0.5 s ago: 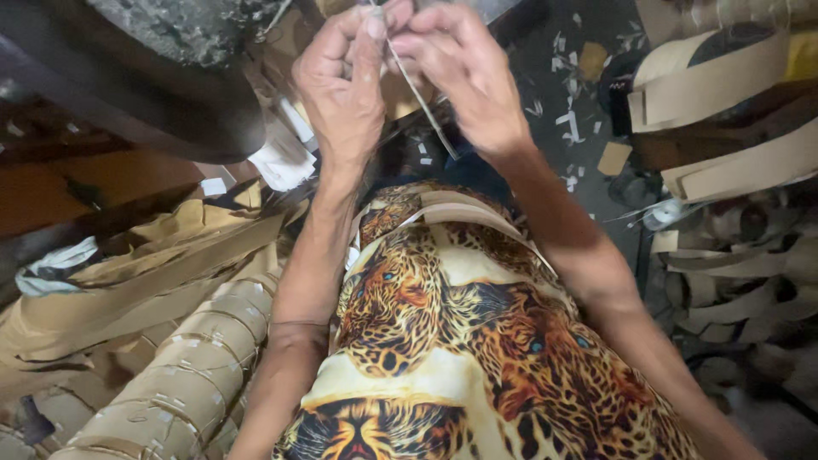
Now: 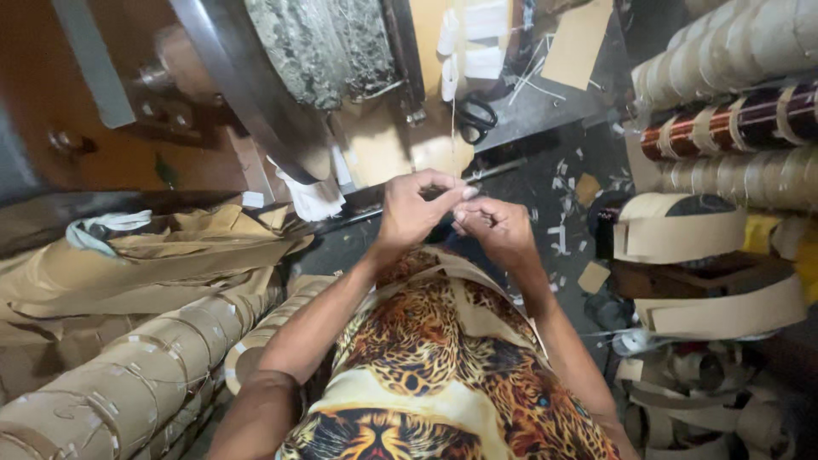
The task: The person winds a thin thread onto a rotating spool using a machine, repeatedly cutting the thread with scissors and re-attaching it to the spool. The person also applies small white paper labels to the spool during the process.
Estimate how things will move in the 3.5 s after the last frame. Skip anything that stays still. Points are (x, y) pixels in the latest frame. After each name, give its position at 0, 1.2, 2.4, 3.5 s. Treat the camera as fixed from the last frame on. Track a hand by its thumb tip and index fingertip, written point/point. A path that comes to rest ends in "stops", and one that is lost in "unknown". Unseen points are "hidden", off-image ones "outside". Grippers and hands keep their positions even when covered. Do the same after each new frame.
thin pale thread: (454, 153) (465, 197) (455, 127) outside
tan paper-wrapped spool with white labels: (463, 46) (463, 46) outside outside
left hand: (468, 181)/(463, 175) (448, 176)/(460, 152) (471, 61)/(487, 44) outside
right hand: (465, 212)/(457, 208) (474, 229)/(469, 222) outside outside

